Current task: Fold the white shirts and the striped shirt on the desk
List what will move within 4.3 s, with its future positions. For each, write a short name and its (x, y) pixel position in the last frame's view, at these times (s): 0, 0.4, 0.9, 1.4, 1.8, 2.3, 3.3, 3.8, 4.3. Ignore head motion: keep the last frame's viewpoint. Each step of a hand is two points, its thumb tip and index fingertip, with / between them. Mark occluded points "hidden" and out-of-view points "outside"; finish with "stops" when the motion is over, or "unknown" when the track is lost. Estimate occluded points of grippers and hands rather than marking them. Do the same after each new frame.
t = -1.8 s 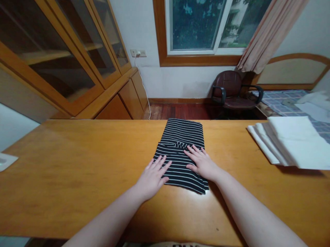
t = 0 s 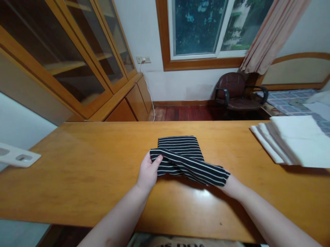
black shirt with white stripes: (183, 161) (182, 151) stops
left hand: (162, 154)/(161, 151) (165, 145)/(163, 143) (162, 156)/(155, 147) (161, 158)/(156, 150) (175, 146)/(173, 137) (175, 146)/(173, 138) (188, 159)/(187, 147) (163, 158)/(160, 147) (159, 154)/(156, 145)

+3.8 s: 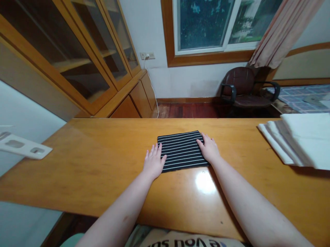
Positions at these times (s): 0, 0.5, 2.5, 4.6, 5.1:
black shirt with white stripes: (181, 151) (183, 150) (173, 173) hidden hidden
right hand: (198, 139)/(200, 133) (208, 133)/(205, 132) (186, 153)/(181, 160) unknown

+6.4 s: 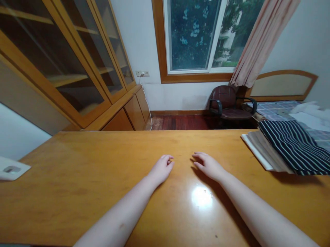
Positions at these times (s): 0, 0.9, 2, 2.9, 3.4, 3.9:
black shirt with white stripes: (296, 146) (296, 146) (296, 146) (271, 132) (177, 151) (180, 150)
left hand: (174, 162)/(174, 159) (178, 158)/(170, 147) (177, 157)/(171, 147) (175, 154)/(176, 149) unknown
right hand: (195, 161)/(193, 155) (187, 158)/(195, 145) (189, 157)/(194, 147) (278, 131)/(273, 132) (190, 147)/(189, 150) (198, 144)/(196, 148)

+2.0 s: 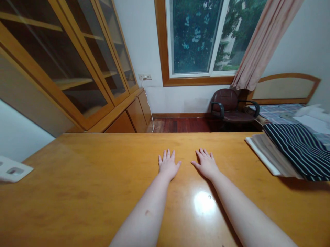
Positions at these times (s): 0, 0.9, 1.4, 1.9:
black shirt with white stripes: (299, 150) (279, 136) (181, 155) (184, 154)
right hand: (193, 161)/(197, 151) (286, 136)/(281, 136) (194, 151)/(193, 153) (202, 148)/(200, 152)

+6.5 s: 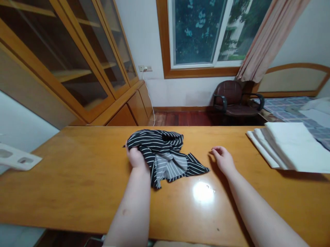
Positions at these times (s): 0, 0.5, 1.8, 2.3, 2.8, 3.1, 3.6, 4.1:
black shirt with white stripes: (161, 154) (108, 171) (101, 165) stops
white shirt: (298, 146) (298, 146) (186, 157) (182, 154) (197, 149) (192, 147) (191, 147) (187, 156)
left hand: (134, 141)/(134, 135) (120, 153)/(111, 147) unknown
right hand: (211, 148)/(212, 148) (248, 143)/(250, 142) (204, 155)/(201, 155) (191, 174)/(189, 157) unknown

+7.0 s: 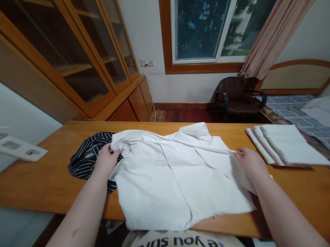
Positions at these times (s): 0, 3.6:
white shirt: (180, 177) (85, 153)
left hand: (122, 149)/(116, 144) (150, 170)/(144, 159)

